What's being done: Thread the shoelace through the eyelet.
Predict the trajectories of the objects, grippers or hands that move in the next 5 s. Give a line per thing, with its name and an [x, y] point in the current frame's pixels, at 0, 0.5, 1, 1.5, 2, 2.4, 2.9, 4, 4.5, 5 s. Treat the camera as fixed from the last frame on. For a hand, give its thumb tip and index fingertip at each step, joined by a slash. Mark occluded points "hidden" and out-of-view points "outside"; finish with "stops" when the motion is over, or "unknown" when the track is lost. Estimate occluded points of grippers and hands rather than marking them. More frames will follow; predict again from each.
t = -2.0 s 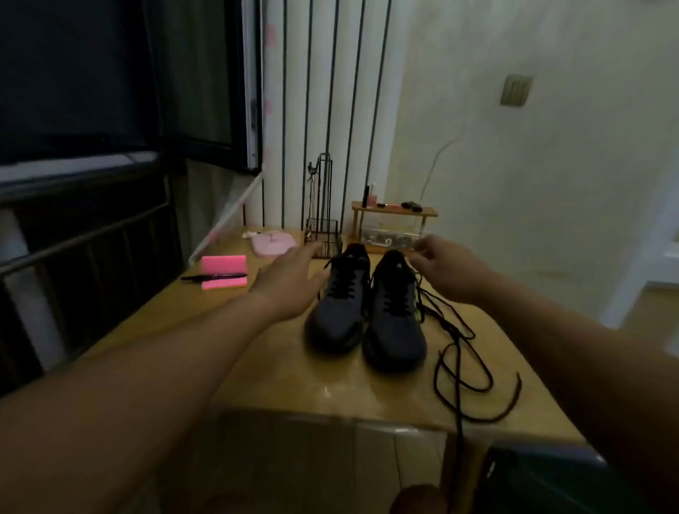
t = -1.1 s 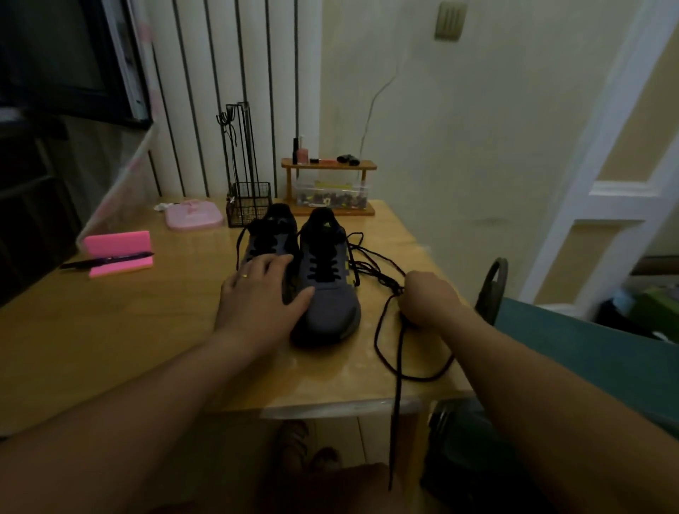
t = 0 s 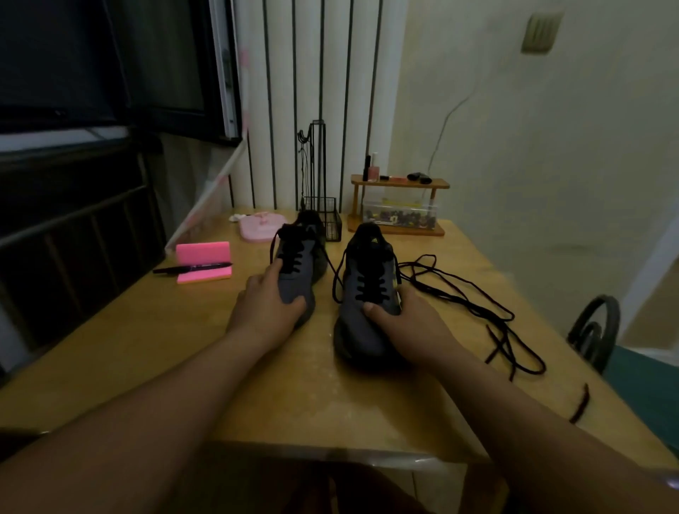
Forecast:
gray and black sneaker: [297, 270] [316, 257] stops
black shoelace of the yellow-logo sneaker: [370, 278] [384, 266] [376, 268] [383, 258] [377, 262] [374, 263] [373, 254] [357, 254] [376, 267] [373, 266]
left hand: [304, 297]/[277, 257] [373, 258]/[359, 236] [349, 249]/[352, 250] [375, 246]/[375, 234] [369, 246]/[374, 239] [356, 242]/[362, 243] [336, 221]/[341, 229] [297, 222]/[305, 235] [374, 260]/[363, 248] [364, 270]/[354, 242]
right hand: [361, 301]/[383, 292] [395, 251]/[394, 238] [399, 250]/[399, 251] [396, 251]/[394, 247] [389, 246]/[392, 262] [393, 238]/[388, 256] [427, 222]/[423, 242] [373, 270]/[392, 272] [383, 263]/[381, 255] [376, 253]/[373, 253]

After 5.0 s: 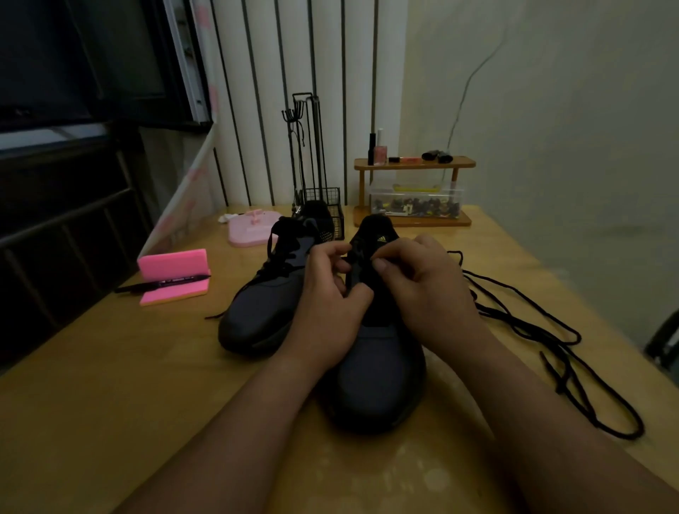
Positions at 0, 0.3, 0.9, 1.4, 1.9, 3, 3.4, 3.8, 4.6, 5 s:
black shoelace of the yellow-logo sneaker: [376, 278] [383, 274] [377, 278] [374, 278] [368, 281] [373, 271] [348, 265] [365, 276] [378, 274] [382, 275]
left hand: [364, 283]/[348, 245] [365, 282]/[363, 240] [366, 267]/[365, 251] [357, 255]/[360, 265] [354, 268]/[352, 275] [382, 265]/[375, 248] [296, 237]/[304, 247] [368, 273]/[354, 246] [384, 292]/[357, 275] [374, 300]/[364, 266]
right hand: [378, 259]/[374, 259] [398, 254]/[386, 265] [388, 273]/[389, 258] [387, 272]/[383, 254] [377, 276]/[405, 267] [374, 283]/[409, 279] [375, 282]/[410, 280] [376, 282]/[410, 280] [391, 270]/[391, 253] [393, 261]/[389, 268]

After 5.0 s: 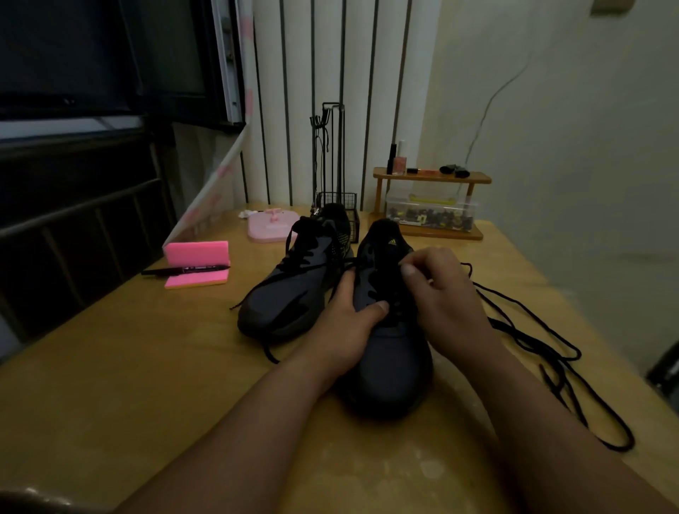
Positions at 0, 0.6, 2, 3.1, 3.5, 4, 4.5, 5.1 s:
black shoelace of the yellow-logo sneaker: [395, 278] [391, 279] [426, 292] [414, 281] [404, 278] [392, 281] [404, 282] [389, 287]
left hand: [385, 301]/[379, 268] [383, 299]/[376, 264] [388, 294]/[370, 262] [413, 268]/[411, 268] [404, 267]/[398, 271] [400, 261]/[400, 271] [391, 277]/[399, 291] [416, 278]/[411, 314]
right hand: [407, 265]/[402, 272] [395, 272]/[414, 284] [445, 277]/[456, 279] [432, 255]/[414, 250] [439, 260]/[421, 253] [404, 280]/[403, 249] [423, 257]/[421, 266] [387, 330]/[379, 335]

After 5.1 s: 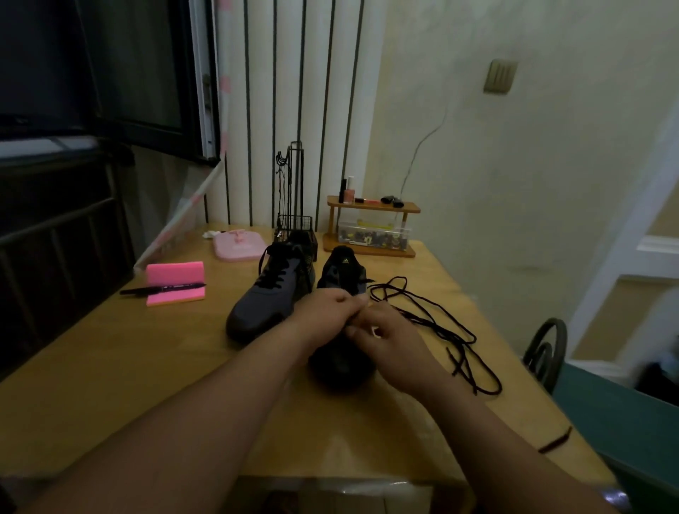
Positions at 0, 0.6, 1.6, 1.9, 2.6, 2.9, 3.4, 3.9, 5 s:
black shoelace of the yellow-logo sneaker: [350, 297] [342, 285] [343, 290] [340, 285] [344, 286] [343, 278] [361, 272] [384, 282] [340, 293]
left hand: [368, 290]/[365, 315] [316, 299]/[310, 304] [337, 303]/[322, 290] [339, 304]/[324, 290] [335, 301]/[314, 266] [336, 302]/[319, 271] [337, 303]/[322, 268] [337, 303]/[323, 269] [329, 278]/[334, 276]
right hand: [349, 327]/[344, 330] [350, 276]/[344, 270] [340, 287]/[342, 287] [335, 274]/[348, 291] [335, 278]/[350, 291] [345, 259]/[348, 268] [390, 222]/[377, 237] [417, 243]/[409, 252] [372, 272]/[362, 273]

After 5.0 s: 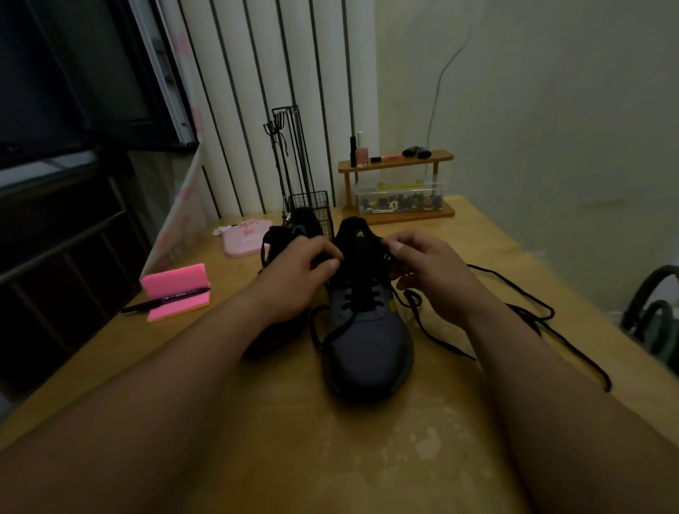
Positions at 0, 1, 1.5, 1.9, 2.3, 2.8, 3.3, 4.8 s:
gray and black sneaker with yellow logo: [364, 309] [363, 312] [364, 313] [363, 311] [359, 309] [359, 308] [357, 309] [347, 324]
black shoelace of the yellow-logo sneaker: [354, 278] [337, 274] [363, 281] [360, 283] [358, 279] [359, 283] [357, 284] [347, 287]
left hand: [337, 261]/[345, 257] [255, 225]/[257, 227] [365, 267]/[376, 256] [371, 275]/[381, 268] [365, 265]/[370, 262] [373, 272]/[365, 272] [376, 274]/[368, 269] [340, 270]/[350, 236]
right hand: [393, 244]/[380, 247] [388, 258]/[377, 240] [398, 254]/[386, 248] [396, 258]/[381, 243] [390, 254]/[372, 236] [391, 255]/[377, 238] [385, 247]/[379, 243] [353, 273]/[351, 275]

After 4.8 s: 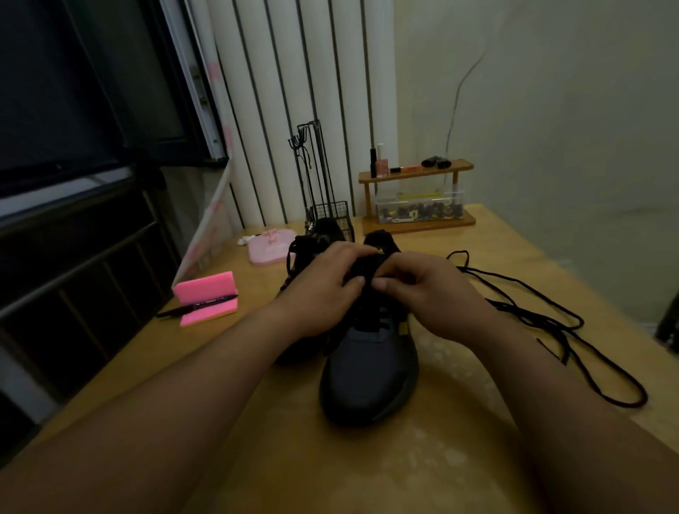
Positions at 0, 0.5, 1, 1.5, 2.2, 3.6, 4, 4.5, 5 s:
black shoelace of the yellow-logo sneaker: [372, 295] [379, 290] [384, 287] [391, 287] [401, 281] [407, 296] [370, 300] [399, 291] [379, 292]
left hand: [365, 278]/[375, 245] [363, 274]/[370, 255] [370, 295]/[343, 259] [369, 294]/[339, 266] [373, 299]/[347, 272] [377, 275]/[362, 281] [356, 266]/[368, 278] [361, 297]/[371, 268] [364, 291]/[368, 275]
right hand: [378, 282]/[376, 283] [385, 276]/[392, 289] [382, 269]/[391, 286] [389, 261]/[395, 283] [418, 229]/[422, 248] [462, 303]/[472, 298] [379, 292]/[368, 279] [444, 287]/[439, 313] [405, 266]/[394, 267]

